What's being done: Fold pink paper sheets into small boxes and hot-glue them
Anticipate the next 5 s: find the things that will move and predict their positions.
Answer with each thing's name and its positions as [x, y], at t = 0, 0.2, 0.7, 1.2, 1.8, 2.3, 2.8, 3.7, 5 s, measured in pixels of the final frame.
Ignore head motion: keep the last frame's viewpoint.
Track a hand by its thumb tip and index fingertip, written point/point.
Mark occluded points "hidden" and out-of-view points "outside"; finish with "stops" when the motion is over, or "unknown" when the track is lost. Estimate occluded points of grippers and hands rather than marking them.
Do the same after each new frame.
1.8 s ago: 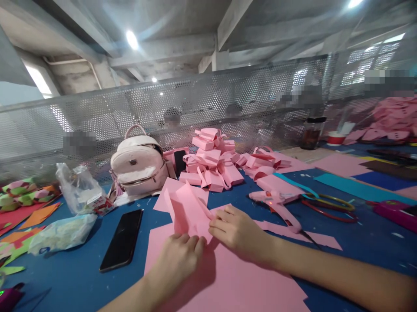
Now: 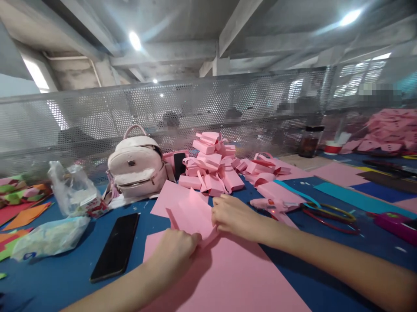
partly folded pink paper box: [193, 221] [192, 221] [192, 222] [191, 223] [191, 223] [194, 225] [194, 219] [193, 224] [188, 231]
left hand: [190, 245]/[191, 250] [190, 248]/[189, 252] [193, 248]/[188, 254] [186, 256]/[186, 254] [192, 238]/[193, 253] [193, 235]/[192, 247] [188, 227]/[187, 238] [168, 246]/[184, 240] [187, 274]/[193, 277]
right hand: [217, 221]/[222, 228] [217, 221]/[219, 228] [211, 235]/[220, 241] [209, 232]/[207, 240] [204, 239]/[205, 247] [207, 235]/[210, 236] [212, 223]/[210, 230] [215, 228]/[211, 233] [215, 269]/[212, 273]

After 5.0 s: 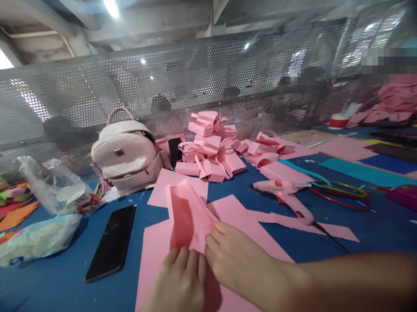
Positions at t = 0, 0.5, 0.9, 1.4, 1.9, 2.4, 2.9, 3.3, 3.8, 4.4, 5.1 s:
partly folded pink paper box: [189, 221] [189, 219] [188, 221] [188, 215] [198, 214] [203, 278] [214, 277] [220, 284] [218, 278] [196, 263] [195, 246]
left hand: [190, 267]/[196, 269] [183, 249]/[186, 245] [185, 259]/[178, 252] [188, 254]/[192, 260] [184, 246]/[191, 251] [196, 238]/[197, 250] [174, 246]/[184, 244] [174, 242]/[181, 244] [190, 229]/[203, 230] [184, 252]/[207, 237] [212, 274]/[209, 234]
right hand: [220, 258]/[217, 262] [217, 229]/[213, 237] [214, 246]/[217, 240] [220, 246]/[216, 255] [213, 269]/[223, 260] [211, 242]/[211, 240] [222, 234]/[215, 234] [225, 239]/[223, 235] [226, 241]/[223, 234] [222, 231]/[210, 219] [212, 222]/[199, 210]

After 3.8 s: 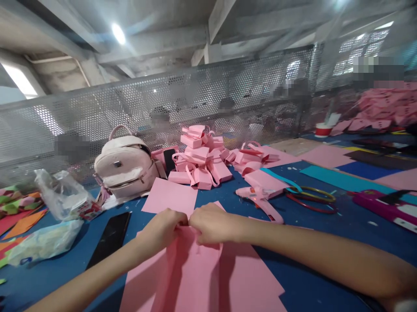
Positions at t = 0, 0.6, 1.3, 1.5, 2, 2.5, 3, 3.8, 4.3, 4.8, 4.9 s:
partly folded pink paper box: [192, 270] [177, 260] [177, 244] [175, 242] [174, 240] [175, 245] [178, 245] [182, 249] stops
left hand: [173, 229]/[184, 231] [170, 252]/[191, 239] [192, 270]/[191, 235] [193, 267]/[190, 232] [190, 255]/[187, 227] [192, 265]/[192, 228] [193, 261]/[199, 230] [200, 258]/[208, 238] [200, 262]/[200, 231] [195, 255]/[199, 229] [195, 252]/[200, 230]
right hand: [201, 239]/[200, 234] [199, 230]/[192, 221] [188, 221]/[182, 213] [189, 218]/[182, 213] [194, 216]/[189, 218] [191, 215]/[187, 219] [191, 211]/[186, 217] stops

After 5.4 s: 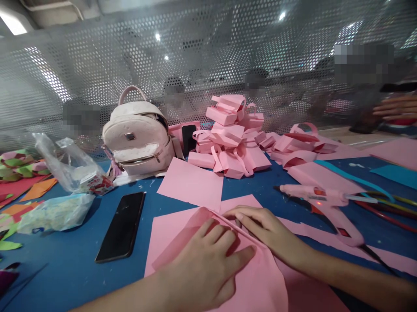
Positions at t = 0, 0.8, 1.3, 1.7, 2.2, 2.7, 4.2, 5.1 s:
partly folded pink paper box: [218, 263] [217, 271] [213, 274] [214, 276] [216, 278] [212, 272] outside [187, 212]
left hand: [238, 274]/[254, 249] [242, 290]/[253, 255] [237, 281]/[246, 250] [237, 279]/[247, 250] [235, 278]/[246, 251] [234, 279]/[244, 247] [202, 242]/[206, 239] [220, 235]/[221, 223]
right hand: [232, 211]/[221, 218] [226, 207]/[230, 219] [222, 210]/[224, 220] [215, 214]/[226, 220] [206, 210]/[220, 216] [232, 216]/[239, 224] [211, 241]/[247, 256] [215, 197]/[221, 198]

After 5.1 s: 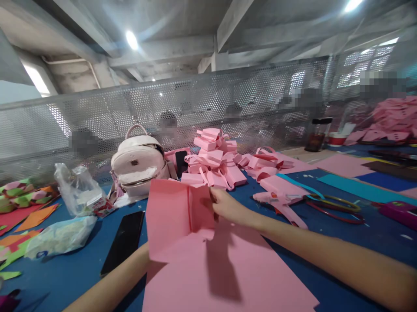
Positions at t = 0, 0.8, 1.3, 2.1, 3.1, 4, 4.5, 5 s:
partly folded pink paper box: [180, 217] [195, 185] [196, 186] [196, 186] [198, 185] [198, 186] [191, 189] [191, 192]
left hand: [206, 232]/[207, 226] [191, 216]/[192, 229] [192, 218]/[196, 232] [188, 207]/[190, 231] [188, 214]/[188, 217] [191, 215]/[186, 217] [193, 220]/[188, 241] [187, 216]/[184, 234]
right hand: [200, 202]/[204, 202] [196, 213]/[214, 220] unknown

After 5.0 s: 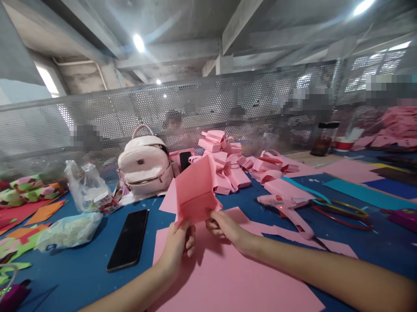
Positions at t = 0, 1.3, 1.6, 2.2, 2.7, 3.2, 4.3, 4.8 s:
partly folded pink paper box: [196, 192] [191, 196] [204, 211] [208, 266] [213, 266] [211, 267] [186, 225] [201, 215]
left hand: [193, 215]/[189, 233] [187, 208]/[182, 208] [190, 208]/[187, 209] [184, 224]/[174, 226] [180, 224]/[175, 229] [181, 230]/[181, 240] [169, 193]/[179, 191] [215, 267]/[221, 253]

